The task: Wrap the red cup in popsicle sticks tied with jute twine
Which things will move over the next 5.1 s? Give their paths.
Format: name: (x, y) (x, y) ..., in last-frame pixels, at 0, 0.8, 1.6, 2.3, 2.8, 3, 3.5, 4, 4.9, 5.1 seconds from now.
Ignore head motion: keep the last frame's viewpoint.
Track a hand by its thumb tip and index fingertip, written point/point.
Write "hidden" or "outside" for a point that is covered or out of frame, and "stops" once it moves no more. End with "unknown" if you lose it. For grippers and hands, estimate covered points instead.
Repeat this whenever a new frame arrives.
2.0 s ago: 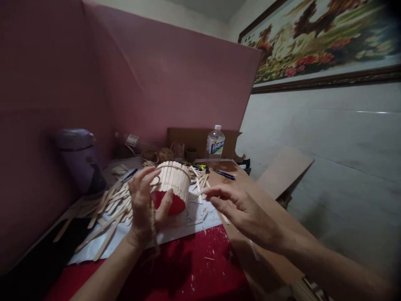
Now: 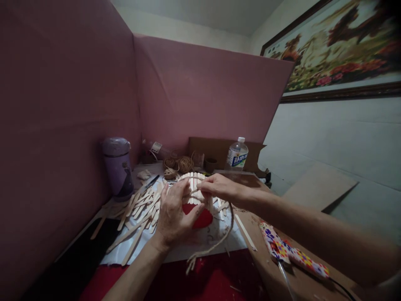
length of jute twine: (231, 213) (237, 222) (231, 223) (230, 225) (239, 225) (238, 225) (236, 227) (235, 225) (241, 229) (245, 234)
left hand: (199, 203)/(192, 181) (201, 216)/(202, 184) (194, 211)/(198, 187) (193, 210)/(196, 188) (192, 210)/(195, 187) (192, 211)/(195, 187) (191, 210)/(194, 187) (198, 216)/(194, 188) (204, 216)/(196, 185) (204, 219)/(198, 187)
right hand: (199, 189)/(208, 198) (210, 192)/(215, 203) (205, 190)/(214, 203) (204, 192)/(214, 206) (208, 191)/(219, 204) (207, 191)/(219, 206) (206, 193)/(217, 208) (202, 196)/(214, 208) (204, 188)/(214, 207) (207, 192)/(217, 210)

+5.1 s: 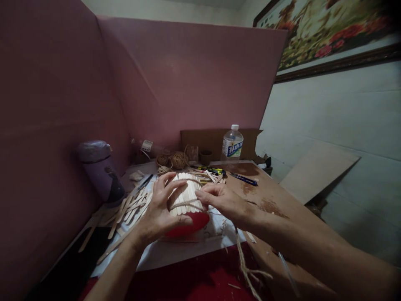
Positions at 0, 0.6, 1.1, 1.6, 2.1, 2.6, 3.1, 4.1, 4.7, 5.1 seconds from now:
red cup covered in popsicle sticks: (187, 205) (189, 205) (188, 206) (188, 208) (184, 209) (185, 208) (185, 208) (186, 207) (184, 210) (178, 210)
length of jute twine: (237, 234) (242, 233) (240, 232) (243, 231) (241, 231) (232, 230) (231, 230) (227, 231) (228, 235) (222, 234)
left hand: (194, 221)/(187, 185) (191, 220)/(187, 187) (191, 221)/(187, 187) (192, 214)/(192, 188) (189, 213)/(189, 195) (188, 216)/(186, 197) (188, 218)/(186, 199) (188, 217)/(187, 199) (194, 215)/(186, 199) (194, 216)/(190, 181)
right hand: (194, 192)/(207, 210) (200, 193)/(215, 208) (200, 193)/(215, 207) (196, 187)/(209, 204) (182, 190)/(199, 209) (194, 193)/(207, 210) (199, 195)/(210, 210) (198, 198)/(208, 212) (196, 196)/(204, 214) (188, 193)/(197, 211)

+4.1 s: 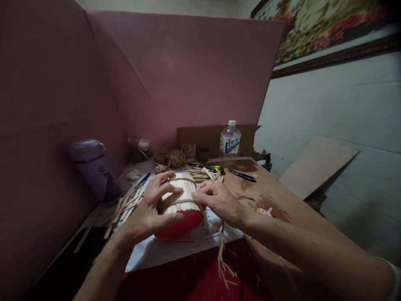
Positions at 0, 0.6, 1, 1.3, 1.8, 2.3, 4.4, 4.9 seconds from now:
red cup covered in popsicle sticks: (181, 205) (179, 208) (174, 208) (183, 208) (181, 211) (184, 210) (187, 206) (188, 201)
length of jute twine: (222, 228) (223, 232) (217, 231) (224, 236) (222, 233) (224, 233) (213, 226) (199, 233)
floral hot glue gun: (266, 212) (266, 212) (266, 212) (266, 212) (266, 212) (266, 212) (300, 189) (235, 191)
left hand: (183, 215)/(182, 197) (189, 213)/(181, 197) (190, 214)/(185, 178) (190, 228)/(184, 181) (188, 213)/(184, 198) (188, 205)/(184, 206) (189, 216)/(191, 210) (190, 218)/(197, 216)
right hand: (194, 195)/(204, 210) (191, 194)/(200, 211) (183, 190)/(192, 209) (187, 192)/(195, 211) (181, 190)/(195, 211) (184, 186)/(197, 212) (292, 203)/(290, 209) (229, 202)/(241, 217)

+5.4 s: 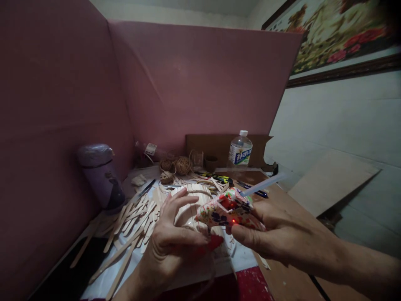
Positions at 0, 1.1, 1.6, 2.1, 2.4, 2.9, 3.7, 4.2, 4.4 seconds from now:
floral hot glue gun: (230, 212) (224, 213) (228, 212) (235, 212) (236, 213) (241, 213) (240, 212) (243, 215) (243, 215)
left hand: (204, 242)/(209, 246) (204, 247)/(210, 249) (203, 247)/(210, 248) (200, 243)/(209, 248) (203, 246)/(210, 249) (194, 236)/(205, 245) (191, 234)/(204, 245) stops
right hand: (228, 235)/(239, 237) (237, 243)/(231, 235) (232, 233)/(235, 234) (231, 232)/(242, 233) (236, 232)/(252, 240) (238, 235)/(268, 241) (236, 229)/(260, 239) (238, 233)/(249, 238) (236, 232)/(248, 237)

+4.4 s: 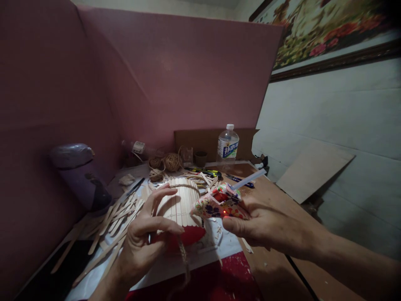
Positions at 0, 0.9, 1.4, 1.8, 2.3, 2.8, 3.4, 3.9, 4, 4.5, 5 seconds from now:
length of jute twine: (184, 255) (183, 256) (184, 255) (183, 254) (183, 257) (182, 259) (182, 260) (176, 259) stops
floral hot glue gun: (221, 205) (226, 206) (230, 205) (233, 204) (234, 202) (233, 202) (229, 208) (229, 213) stops
left hand: (172, 227)/(184, 235) (172, 223)/(184, 234) (172, 224)/(184, 234) (171, 223)/(183, 235) (172, 226)/(182, 234) (171, 225)/(182, 234) (169, 228)/(181, 235) (164, 225)/(176, 234) stops
right hand: (212, 221)/(226, 225) (219, 224)/(240, 232) unknown

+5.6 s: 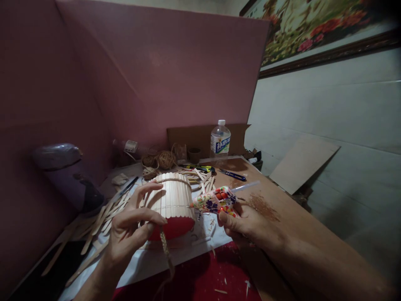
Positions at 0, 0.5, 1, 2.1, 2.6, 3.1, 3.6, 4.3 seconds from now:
red cup covered in popsicle sticks: (172, 206) (172, 206) (171, 206) (160, 212) (167, 215) stops
length of jute twine: (166, 249) (166, 249) (167, 251) (164, 230) (176, 217) (172, 217) (171, 225) (170, 224)
floral hot glue gun: (219, 202) (220, 203) (251, 186) (264, 251) stops
left hand: (156, 219)/(165, 226) (156, 219)/(165, 226) (155, 218)/(167, 225) (161, 227)/(170, 226) (172, 233)/(165, 188) (172, 239)/(159, 184) (183, 250)/(167, 184) (180, 233)/(169, 189)
right hand: (218, 212)/(224, 220) (219, 210)/(225, 221) (250, 198)/(254, 212) (165, 240)/(173, 249) (187, 214)/(193, 232) (179, 211)/(188, 223) (176, 218)/(188, 226) (175, 213)/(185, 228)

